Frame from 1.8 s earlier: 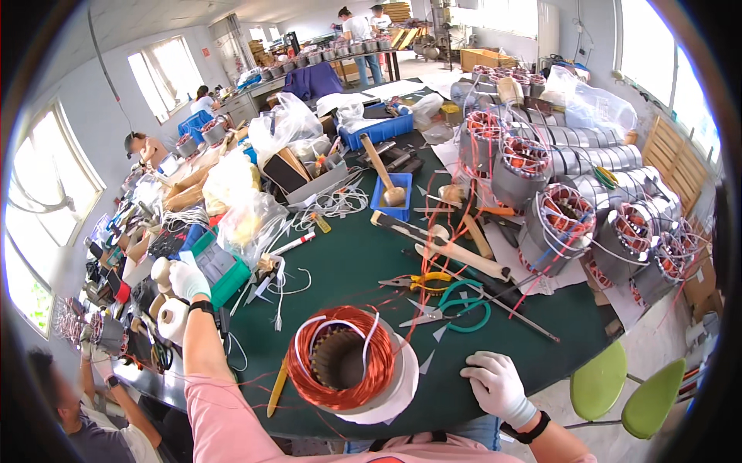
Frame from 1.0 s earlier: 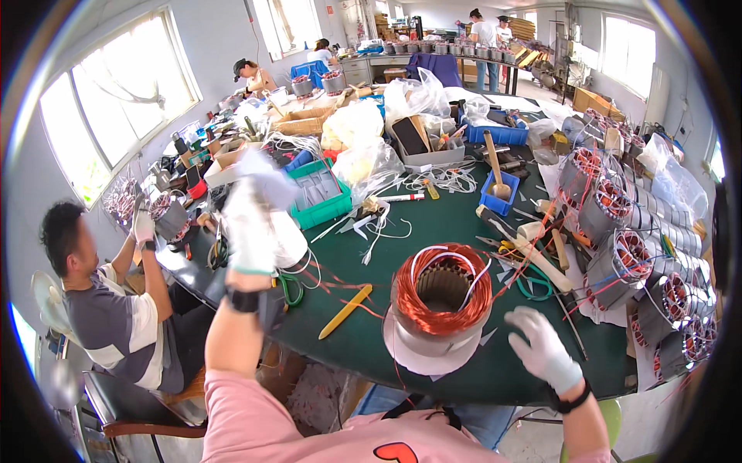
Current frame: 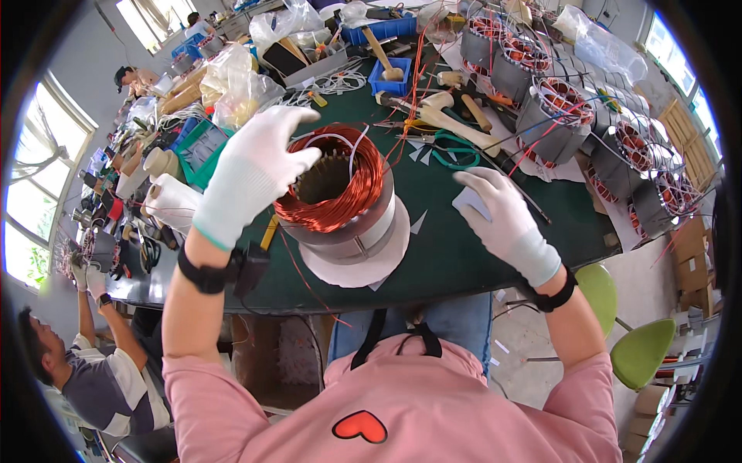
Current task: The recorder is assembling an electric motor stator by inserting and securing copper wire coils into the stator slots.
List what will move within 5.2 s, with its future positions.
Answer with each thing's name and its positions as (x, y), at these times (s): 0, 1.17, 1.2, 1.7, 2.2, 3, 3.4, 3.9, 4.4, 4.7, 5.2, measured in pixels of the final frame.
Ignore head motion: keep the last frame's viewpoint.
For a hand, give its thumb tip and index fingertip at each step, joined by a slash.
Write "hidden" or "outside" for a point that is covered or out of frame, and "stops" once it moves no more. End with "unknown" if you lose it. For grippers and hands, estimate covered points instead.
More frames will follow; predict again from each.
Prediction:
stator with copper wire coils: (336, 191) (341, 196) (343, 197) (338, 187) (340, 192) (333, 191) (347, 188) (353, 184) (343, 183) stops
left hand: (306, 148)/(310, 119) (324, 155)/(328, 126) (326, 158)/(331, 123) (315, 163)/(317, 158) (318, 176)/(318, 170) (320, 115)/(318, 112) (340, 221)/(326, 186) (354, 213)/(339, 191) (355, 202)/(333, 176) (336, 222)/(330, 179) (288, 193)/(293, 154)
right hand: (471, 205)/(461, 176) (484, 158)/(486, 152) (487, 160)/(489, 154) (527, 102)/(543, 122) (633, 146)/(626, 171) (424, 303)/(443, 304) (405, 181)/(402, 165) (494, 85)/(478, 90) (492, 225)/(492, 215) (495, 226)/(496, 221) (487, 237)/(479, 227)

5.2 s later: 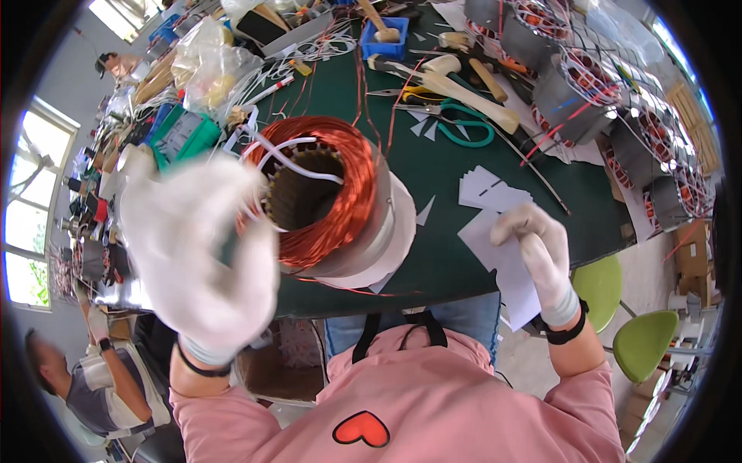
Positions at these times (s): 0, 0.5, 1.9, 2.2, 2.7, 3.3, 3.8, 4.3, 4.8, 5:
stator with copper wire coils: (322, 197) (301, 196) (388, 198) (390, 198) hidden hidden hidden hidden (349, 196) (332, 204)
white insulation paper sheet: (501, 257) (439, 192) (388, 100) (387, 107) (388, 97) (392, 95) (374, 90) (358, 86) (363, 152) (356, 152)
left hand: (249, 217)/(242, 170) (268, 185)/(283, 189) (210, 236)/(208, 216) (208, 241)/(208, 215) unknown
right hand: (507, 242)/(497, 229) (449, 188)/(446, 178) (391, 125)/(388, 125) (384, 124)/(389, 128) (397, 122)/(395, 122) (392, 150)/(377, 108) (389, 114)/(390, 103) (366, 96)/(387, 99) (297, 109)/(322, 105) (304, 121)/(326, 111)

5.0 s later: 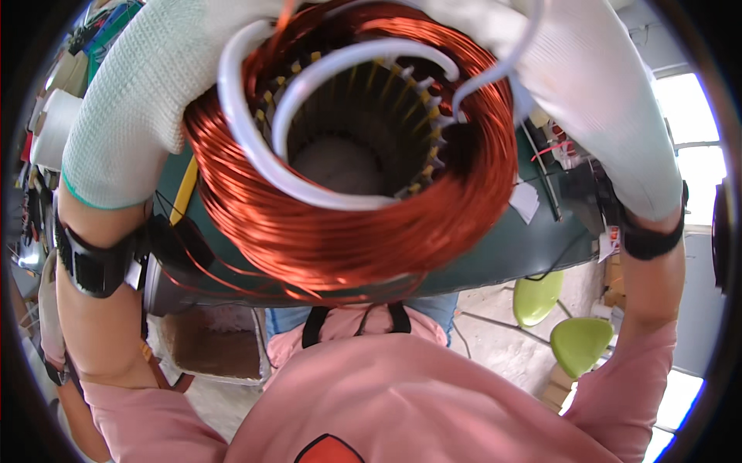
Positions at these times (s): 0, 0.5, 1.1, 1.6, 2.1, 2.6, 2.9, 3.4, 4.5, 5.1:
stator with copper wire coils: (350, 145) (357, 139) (364, 137) (389, 151) (361, 175) (394, 139) (371, 128) (361, 121) (361, 121) (356, 131)
white insulation paper sheet: (519, 98) (521, 88) (522, 76) hidden hidden hidden (481, 51) (464, 31) stops
white insulation paper sheet: hidden hidden hidden hidden hidden hidden hidden hidden (525, 248) (562, 273)
left hand: (132, 159)/(143, 117) (141, 133)/(160, 89) (250, 27)/(267, 32) outside/(420, 5) outside (407, 4)/(420, 12) outside/(374, 0) (246, 316)/(245, 256) (444, 295)/(421, 291) (260, 273)/(210, 231)
right hand: (429, 3)/(462, 11) outside (473, 19)/(488, 39) (504, 40)/(506, 59) (497, 38)/(497, 44) (516, 31)/(504, 62) (551, 204)/(545, 199) (516, 209)/(519, 205) (530, 243)/(509, 220) (562, 276)/(549, 271)

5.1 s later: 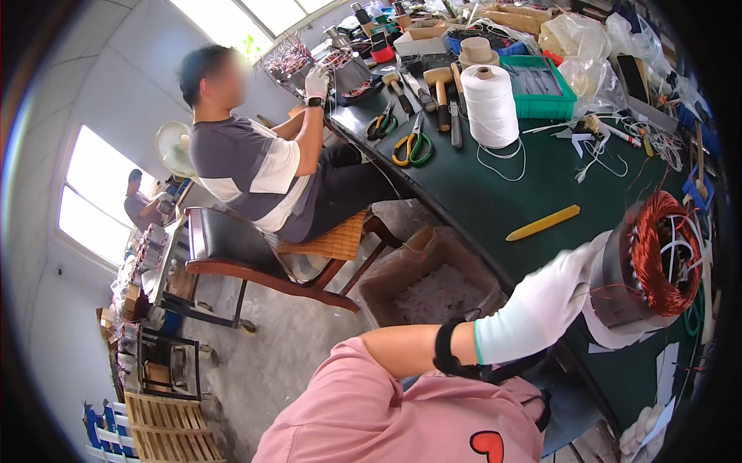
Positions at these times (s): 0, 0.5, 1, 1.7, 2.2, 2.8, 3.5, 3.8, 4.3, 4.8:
stator with copper wire coils: (649, 264) (648, 259) (651, 255) (651, 251) (667, 260) (646, 277) (650, 289) (646, 283) (651, 266) (648, 277)
white insulation paper sheet: (695, 244) (695, 244) (691, 240) (700, 235) (685, 213) (632, 241) (638, 235) (640, 232) (644, 228) (634, 237)
white insulation paper sheet: (655, 428) (642, 440) (647, 346) (680, 301) (677, 322) (688, 313) (660, 351) (665, 341) (670, 334) (679, 338)
left hand: (582, 289)/(593, 251) (565, 235)/(575, 199) (644, 301)/(675, 270) (695, 212)/(712, 190) (656, 297)/(674, 280) (685, 214)/(679, 224) (663, 257)/(659, 254) (654, 263)/(652, 261) (683, 180)/(678, 181) (691, 213)/(683, 222)

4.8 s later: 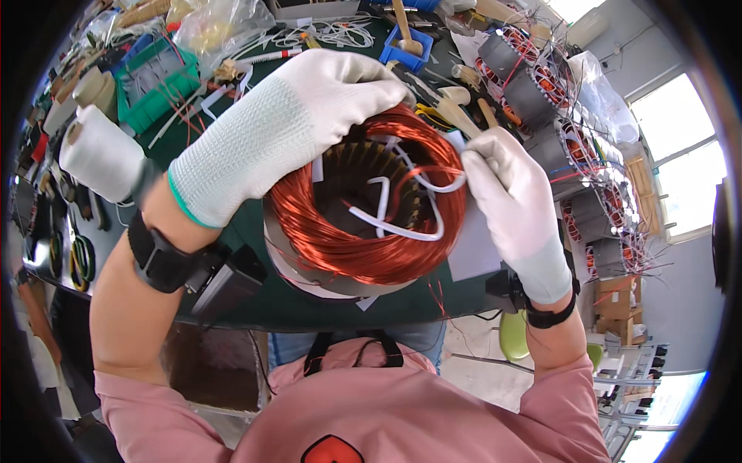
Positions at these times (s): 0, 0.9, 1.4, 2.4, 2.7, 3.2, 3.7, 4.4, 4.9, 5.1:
stator with copper wire coils: (369, 197) (369, 204) (379, 203) (374, 204) (363, 206) (365, 203) (376, 212) (374, 217) (372, 213) (363, 198)
white insulation paper sheet: (318, 169) (327, 155) (343, 158) (326, 169) (306, 174) (307, 163) (328, 167) (328, 172) (321, 168) (309, 166)
white insulation paper sheet: (471, 231) (504, 187) (505, 168) (453, 119) (417, 112) (434, 121) (452, 127) (460, 120) (432, 116) (418, 114)
left hand: (393, 91)/(385, 105) (402, 65)/(401, 113) (407, 83)/(405, 113) (409, 87)/(394, 111) (399, 85)/(396, 110) (435, 90)/(416, 100) (467, 106)/(421, 124) (438, 97)/(407, 116) (407, 110)/(405, 110) (375, 102)/(374, 95)
right hand: (465, 159)/(463, 164) (445, 118)/(443, 136) (467, 141)/(467, 153) (448, 117)/(457, 129) (437, 120)/(450, 131) (438, 109)/(450, 116) (462, 127)/(467, 137) (466, 134)/(465, 141) (473, 144)/(466, 146) (455, 131)/(451, 136)

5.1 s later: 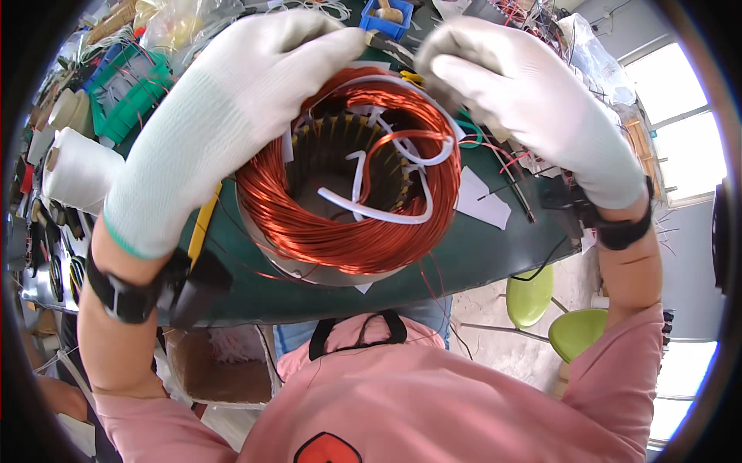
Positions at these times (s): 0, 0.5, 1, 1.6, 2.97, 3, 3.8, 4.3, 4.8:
stator with copper wire coils: (348, 174) (346, 166) (308, 170) (391, 180) (423, 172) (429, 175) (353, 170) (361, 195) (391, 181)
white insulation paper sheet: (400, 79) (338, 78) (355, 77) (417, 85) hidden hidden (323, 198) hidden hidden
white insulation paper sheet: hidden hidden hidden (551, 187) (430, 186) (428, 183) (464, 173) (488, 169) (505, 167)
left hand: (346, 68)/(348, 62) (335, 51)/(361, 69) (278, 53)/(288, 60) (341, 272)/(382, 243) (373, 152)/(386, 81) (388, 178)/(409, 109) (348, 53)/(358, 60) (372, 112)/(379, 108) (383, 93)/(377, 86)
right hand: (441, 93)/(438, 99) (403, 55)/(385, 53) (473, 219)/(476, 190) (568, 194)/(561, 192) (440, 146)/(448, 144) (441, 143)/(446, 140) (456, 124)/(454, 130) (478, 106)/(479, 101) (486, 101)/(490, 109)

